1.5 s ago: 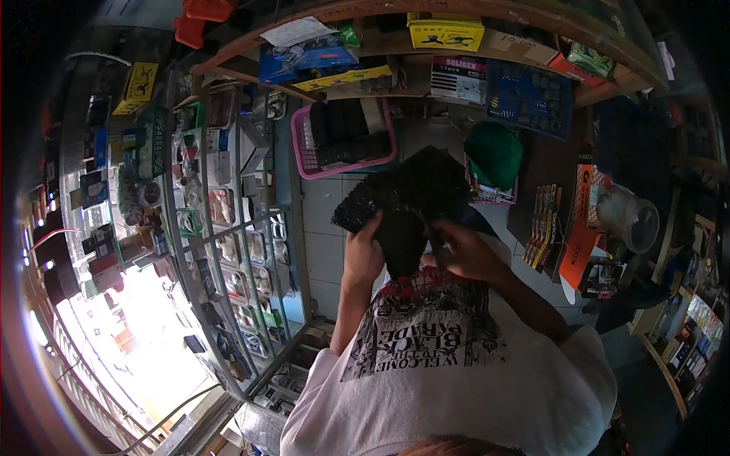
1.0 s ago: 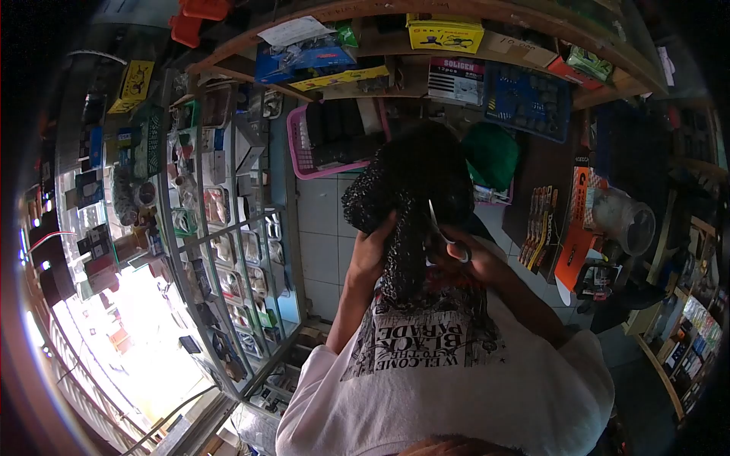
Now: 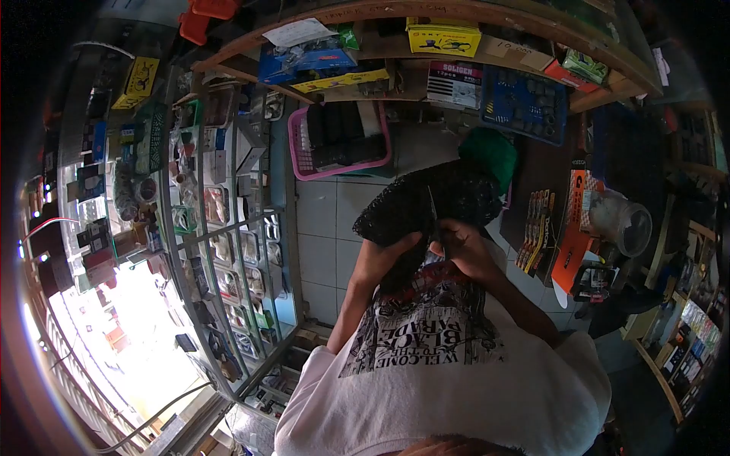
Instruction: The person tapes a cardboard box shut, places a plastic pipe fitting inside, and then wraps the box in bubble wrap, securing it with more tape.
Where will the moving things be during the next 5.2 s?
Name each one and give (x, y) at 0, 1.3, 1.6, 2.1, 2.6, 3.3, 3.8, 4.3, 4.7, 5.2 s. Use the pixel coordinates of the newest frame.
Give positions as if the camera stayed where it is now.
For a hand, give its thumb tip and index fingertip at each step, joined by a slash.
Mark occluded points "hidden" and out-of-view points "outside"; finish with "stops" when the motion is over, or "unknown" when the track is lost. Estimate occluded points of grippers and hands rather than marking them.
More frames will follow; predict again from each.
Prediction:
black bubble wrap sheet: (420, 211) (420, 205) (421, 202) (402, 199) (375, 141) (387, 172) (394, 187) (395, 214) (398, 221) (387, 185)
scissors: (436, 222) (441, 212) (441, 209) (444, 230) (437, 195) (435, 209) (436, 219) (436, 225) stops
left hand: (417, 237)/(410, 213) (422, 262)/(424, 245) (417, 273)/(420, 256) (348, 207)/(360, 198) (351, 163)/(353, 142) (392, 199)/(375, 160) (404, 224)/(390, 176) (413, 236)/(405, 200) (415, 246)/(410, 209) (388, 211)/(371, 183)
right hand: (434, 245)/(429, 227) (440, 237)/(432, 221) (441, 236)/(433, 221) (442, 248)/(433, 226) (435, 229)/(426, 199) (436, 248)/(424, 220) (438, 255)/(428, 228) (439, 262)/(430, 231) (439, 260)/(434, 227) (442, 263)/(435, 225)

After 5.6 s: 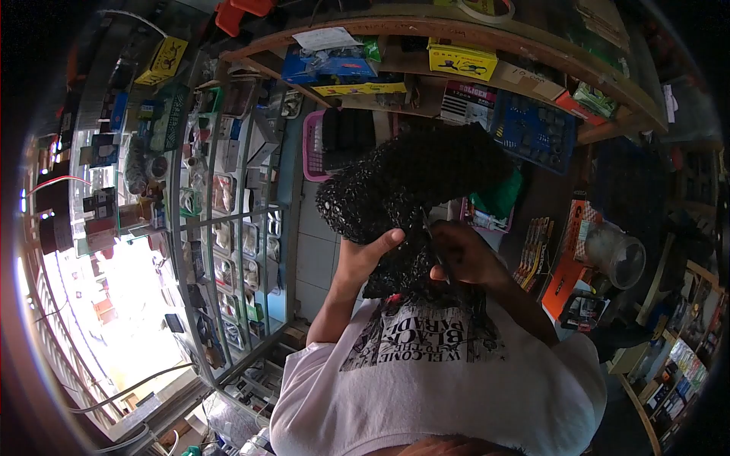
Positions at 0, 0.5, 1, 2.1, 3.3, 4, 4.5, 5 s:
black bubble wrap sheet: (399, 199) (401, 208) (398, 209) (401, 229) (450, 178) (478, 175) (491, 215) (495, 145)
scissors: (435, 245) (434, 243) (432, 237) (428, 247) (557, 196) (653, 89) (643, 84) (643, 84)
left hand: (400, 230)/(387, 200) (408, 235)/(402, 210) (406, 254)/(406, 224) (381, 290)/(392, 263) (436, 229)/(444, 208) (472, 210)/(480, 193) (450, 240)/(477, 203) (498, 189)/(498, 157)
right hand: (427, 277)/(422, 235) (422, 275)/(417, 230) (419, 277)/(418, 243) (420, 284)/(416, 247) (527, 225)/(552, 186) (652, 99)/(658, 106) (537, 211)/(525, 174) (685, 180)/(690, 194)

